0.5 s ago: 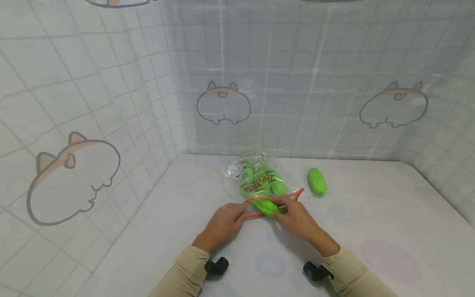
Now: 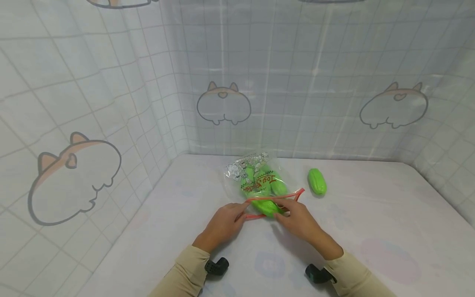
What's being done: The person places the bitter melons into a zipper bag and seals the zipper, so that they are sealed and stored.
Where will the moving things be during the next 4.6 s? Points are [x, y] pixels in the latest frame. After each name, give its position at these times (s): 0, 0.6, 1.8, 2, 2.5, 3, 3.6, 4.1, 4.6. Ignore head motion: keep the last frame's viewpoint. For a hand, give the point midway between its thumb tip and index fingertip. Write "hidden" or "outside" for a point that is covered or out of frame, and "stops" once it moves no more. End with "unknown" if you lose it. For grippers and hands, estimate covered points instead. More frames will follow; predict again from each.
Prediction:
green toy bitter melon: [266, 205] [264, 205] [259, 203] [258, 202] [257, 201] [257, 202] [255, 199] stops
right hand: [264, 209] [269, 218] [261, 222] [258, 221] [255, 221] [259, 222] [254, 223] [252, 222] [257, 219]

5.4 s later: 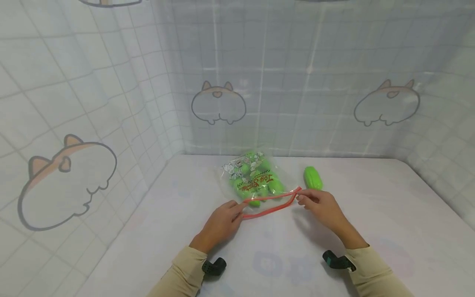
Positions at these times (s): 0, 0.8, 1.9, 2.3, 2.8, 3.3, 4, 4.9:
right hand: [289, 199] [312, 191] [317, 186] [314, 182] [311, 179] [310, 180] [311, 181] [315, 181]

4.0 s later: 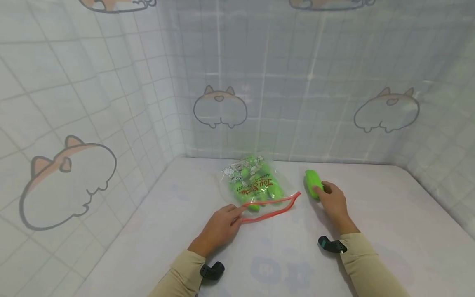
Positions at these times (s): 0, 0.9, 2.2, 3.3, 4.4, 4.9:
green toy bitter melon: [314, 185] [317, 186] [317, 197] [320, 204] [301, 215] [293, 215]
right hand: [311, 185] [315, 186] [316, 198] [320, 206] [300, 217] [292, 219]

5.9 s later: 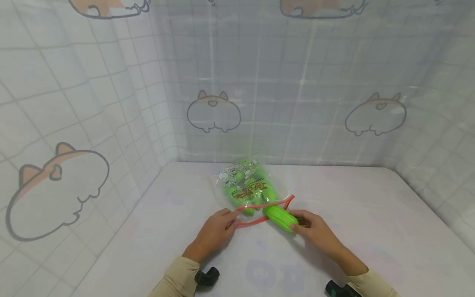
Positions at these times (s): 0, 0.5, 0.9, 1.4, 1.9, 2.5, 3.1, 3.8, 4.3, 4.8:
green toy bitter melon: [281, 219] [278, 217] [276, 217] [274, 217] [270, 215] [267, 213] [264, 212] [261, 211] stops
right hand: [280, 221] [276, 221] [276, 222] [273, 222] [269, 221] [265, 219] [261, 218] [257, 217] stops

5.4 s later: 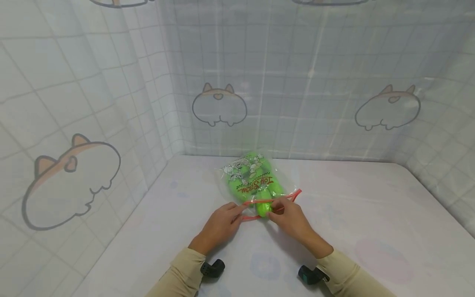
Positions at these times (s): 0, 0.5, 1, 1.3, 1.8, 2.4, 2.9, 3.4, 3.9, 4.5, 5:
green toy bitter melon: [263, 202] [262, 202] [262, 202] [262, 201] [262, 198] [263, 196] [265, 194] [265, 194] stops
left hand: [236, 213] [236, 212] [236, 212] [236, 212] [236, 212] [236, 212] [235, 213] [236, 213] [234, 219] [222, 220] [223, 225]
right hand: [260, 214] [261, 221] [257, 230] [256, 230] [251, 227] [252, 225] [255, 223] [254, 223] [252, 224] [251, 223] [245, 216]

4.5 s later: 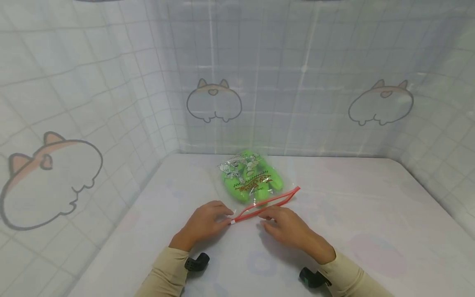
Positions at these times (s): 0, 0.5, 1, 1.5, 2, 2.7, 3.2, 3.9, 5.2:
right hand: [251, 223] [245, 217] [238, 209] [233, 210] [232, 218] [232, 216] [233, 214] [227, 213] [224, 215]

